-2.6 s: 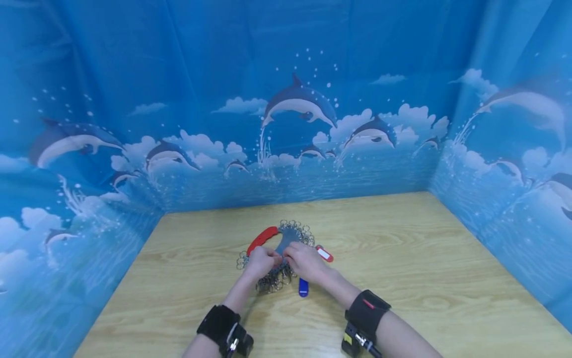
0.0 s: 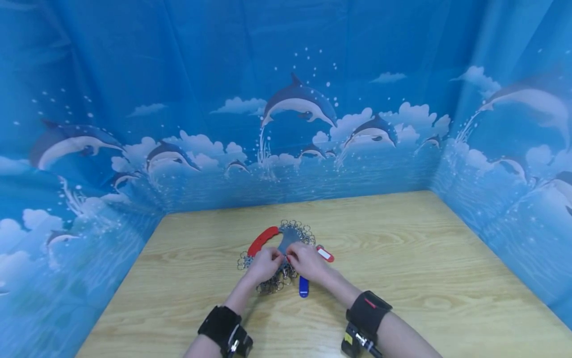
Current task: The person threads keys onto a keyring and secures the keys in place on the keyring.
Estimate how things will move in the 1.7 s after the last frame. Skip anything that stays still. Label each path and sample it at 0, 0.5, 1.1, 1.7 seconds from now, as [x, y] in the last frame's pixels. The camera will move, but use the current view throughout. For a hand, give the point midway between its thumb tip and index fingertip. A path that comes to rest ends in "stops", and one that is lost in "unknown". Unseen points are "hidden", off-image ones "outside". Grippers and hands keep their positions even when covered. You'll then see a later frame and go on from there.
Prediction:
key with red tag: [288, 259] [289, 258] [290, 270] [287, 276]
left hand: [282, 260] [285, 263] [279, 265] [273, 270]
right hand: [286, 256] [287, 255] [282, 258] [277, 270]

